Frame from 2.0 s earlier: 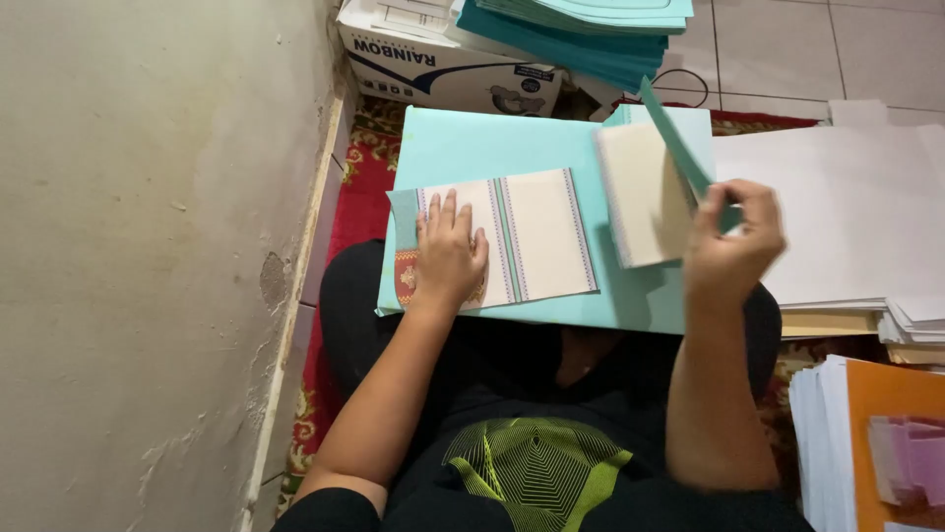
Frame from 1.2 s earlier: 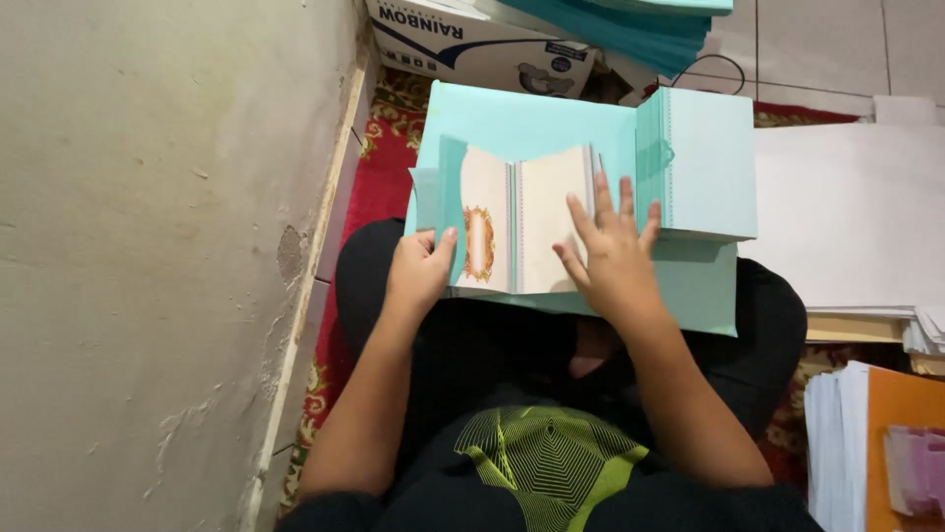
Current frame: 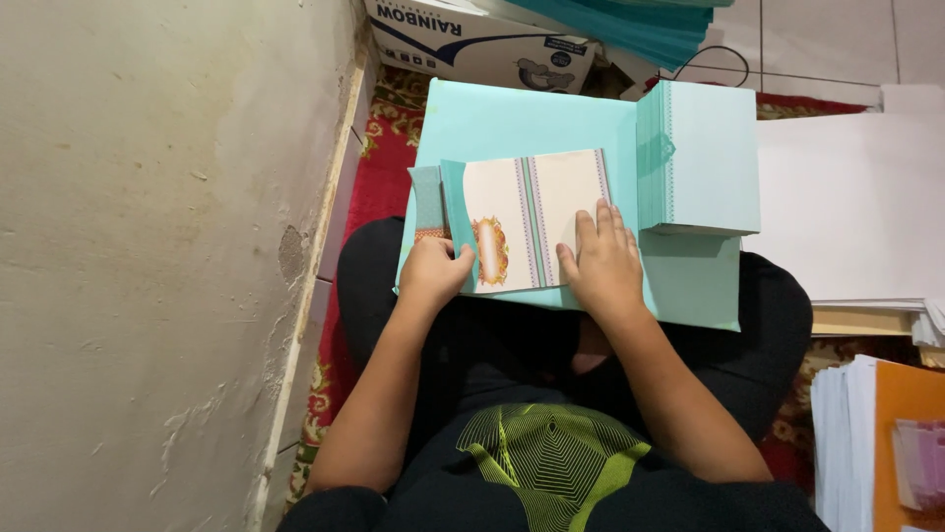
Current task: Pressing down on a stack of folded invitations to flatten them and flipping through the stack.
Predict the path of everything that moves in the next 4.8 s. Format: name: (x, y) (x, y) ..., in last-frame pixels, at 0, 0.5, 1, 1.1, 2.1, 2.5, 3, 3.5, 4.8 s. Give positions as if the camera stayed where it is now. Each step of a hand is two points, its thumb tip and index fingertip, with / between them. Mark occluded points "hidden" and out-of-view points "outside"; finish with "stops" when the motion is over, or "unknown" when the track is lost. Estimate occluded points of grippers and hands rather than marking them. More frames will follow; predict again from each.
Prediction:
left hand: (463, 252)/(465, 269) (463, 251)/(462, 267) (464, 251)/(462, 267) (467, 240)/(448, 234) (485, 278)/(437, 226) (481, 278)/(434, 227) (446, 246)/(441, 229) (500, 219)/(454, 177) (499, 217)/(455, 178)
right hand: (560, 247)/(580, 217) (560, 247)/(580, 215) (516, 240)/(520, 201) (517, 240)/(519, 201) (518, 242)/(520, 202) (518, 242)/(521, 201) (517, 241)/(521, 200) (512, 237)/(518, 194) (510, 227)/(519, 183)

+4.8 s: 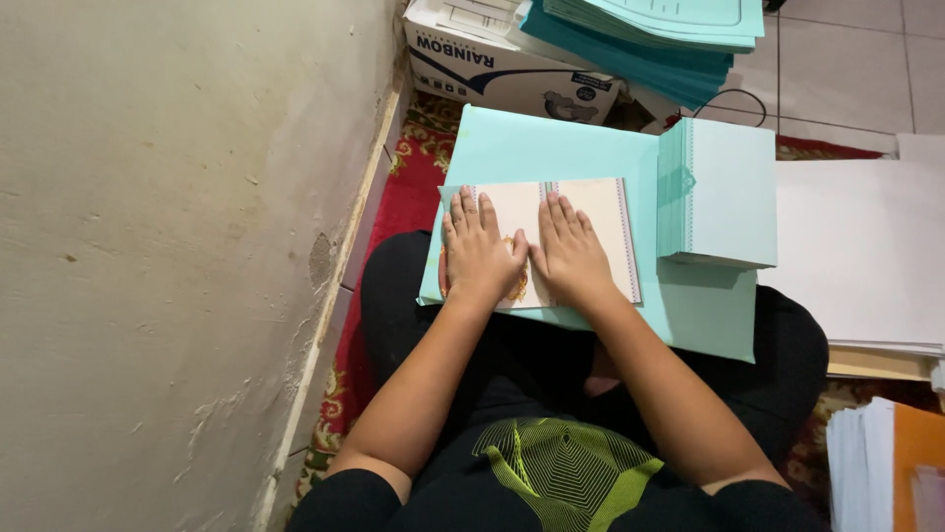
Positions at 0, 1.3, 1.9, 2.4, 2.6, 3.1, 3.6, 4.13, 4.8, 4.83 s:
stack of opened cream and teal invitations: (534, 245) (534, 245) (534, 245) (534, 245) (534, 245) (534, 247) (518, 244) (554, 240) (541, 241) (537, 247)
cream and teal folded invitation: (543, 244) (543, 244) (543, 244) (543, 244) (543, 244) (543, 245) (524, 243) (557, 239) (550, 239) (546, 246)
left hand: (521, 237)/(482, 198) (519, 232)/(479, 193) (518, 226)/(473, 190) (528, 247)/(500, 208) (533, 289)/(519, 248) (502, 252)/(461, 216) (433, 235)/(428, 214) (464, 243)/(455, 226) (473, 211)/(455, 200) (472, 215)/(454, 203)
right hand: (531, 247)/(541, 206) (525, 233)/(543, 193) (523, 233)/(540, 195) (536, 253)/(547, 214) (536, 252)/(546, 214) (574, 258)/(605, 222) (585, 244)/(605, 209) (645, 228)/(643, 227) (579, 231)/(625, 174) (568, 235)/(601, 182)

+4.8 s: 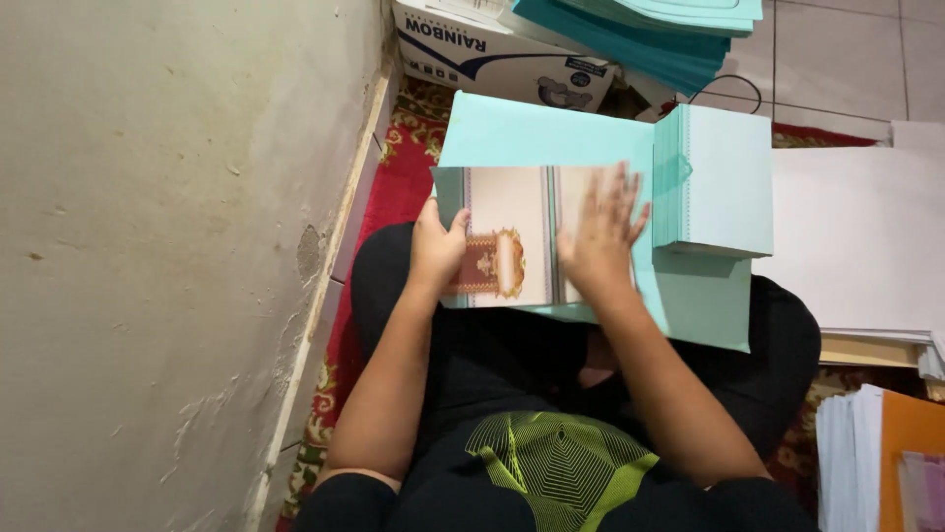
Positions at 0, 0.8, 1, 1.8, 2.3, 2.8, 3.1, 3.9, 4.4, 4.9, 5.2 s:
left hand: (466, 203)/(447, 191) (506, 236)/(478, 197) (506, 237)/(478, 197) (502, 215)/(485, 189) unknown
right hand: (564, 224)/(599, 169) (521, 228)/(531, 192) (511, 206)/(531, 171) (533, 249)/(534, 209) (532, 248)/(532, 208) (533, 247)/(532, 208) (533, 248)/(533, 208) (540, 228)/(527, 191) (543, 240)/(532, 199) (655, 227)/(680, 202) (659, 229)/(684, 204)

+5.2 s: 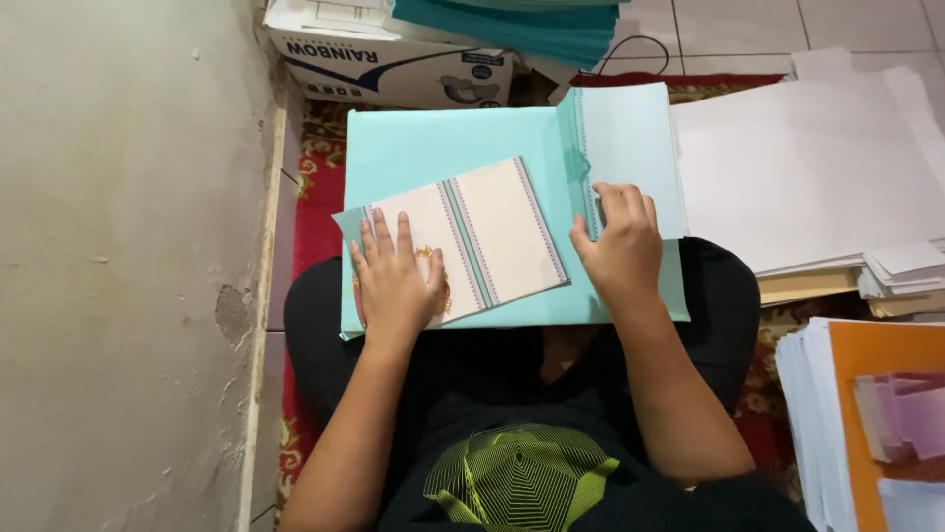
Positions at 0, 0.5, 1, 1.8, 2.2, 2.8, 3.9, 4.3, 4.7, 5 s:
cream and teal folded invitation: (629, 163) (517, 248) (453, 249) stops
left hand: (439, 256)/(402, 217) (495, 286)/(463, 240) (392, 274)/(372, 252) (414, 280)/(414, 252) (410, 278)/(413, 251) (408, 280)/(411, 252) (422, 283)/(373, 246) (417, 280)/(373, 250) (366, 291)/(347, 256) (396, 290)/(374, 251)
right hand: (576, 222)/(595, 192) (548, 258)/(534, 256) (481, 267)/(485, 223) (495, 260)/(508, 235) (495, 261)/(508, 237) (495, 260)/(506, 237) (467, 257)/(446, 223) stops

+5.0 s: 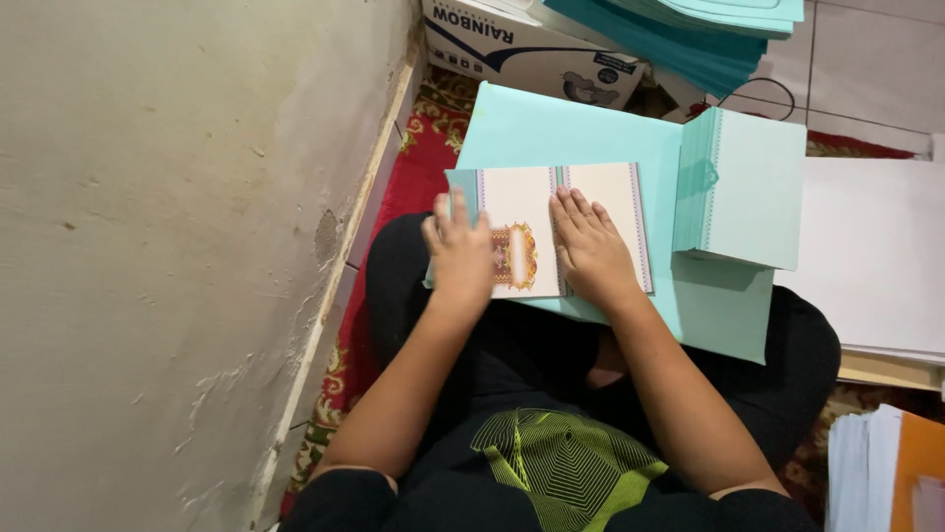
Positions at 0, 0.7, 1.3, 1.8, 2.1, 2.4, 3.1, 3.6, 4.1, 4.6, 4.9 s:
left hand: (485, 252)/(479, 210) (500, 209)/(490, 169) (533, 212)/(496, 170) (536, 212)/(498, 169) (532, 210)/(497, 169) (535, 211)/(498, 167) (544, 228)/(502, 187) (534, 204)/(488, 168) stops
right hand: (561, 239)/(550, 201) (531, 297)/(540, 224) (568, 186)/(599, 157) (540, 230)/(548, 188) (540, 219)/(551, 179) (547, 243)/(554, 204) (550, 215)/(556, 178) (548, 254)/(553, 213) (541, 225)/(550, 186) (538, 208)/(547, 171) (571, 209)/(597, 174)

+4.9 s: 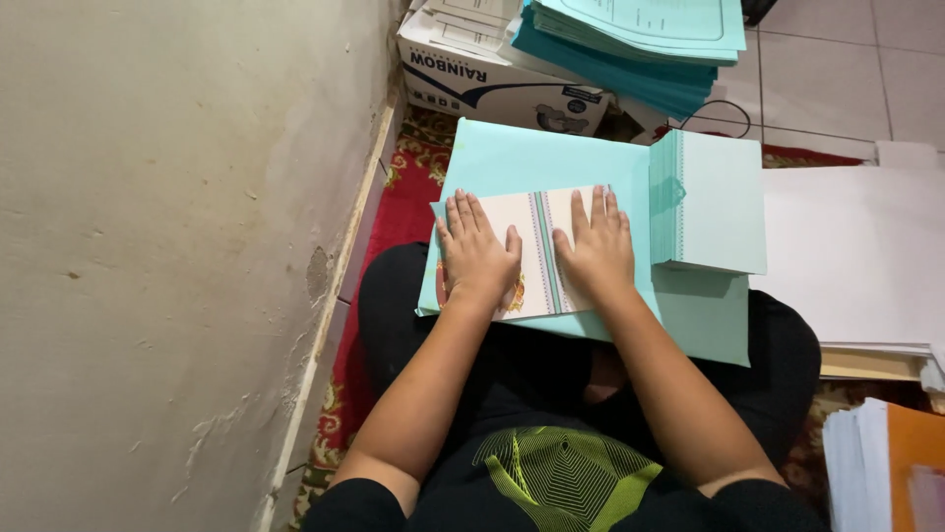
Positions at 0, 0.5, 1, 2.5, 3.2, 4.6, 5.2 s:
left hand: (514, 232)/(470, 199) (514, 233)/(470, 200) (514, 232)/(469, 200) (511, 236)/(477, 201) (512, 237)/(475, 201) (511, 235)/(477, 201) (516, 254)/(499, 218)
right hand: (552, 232)/(573, 197) (523, 249)/(523, 211) (539, 240)/(545, 207) (525, 251)/(529, 214) (543, 217)/(569, 187) (544, 276)/(550, 235) (530, 241)/(533, 202)

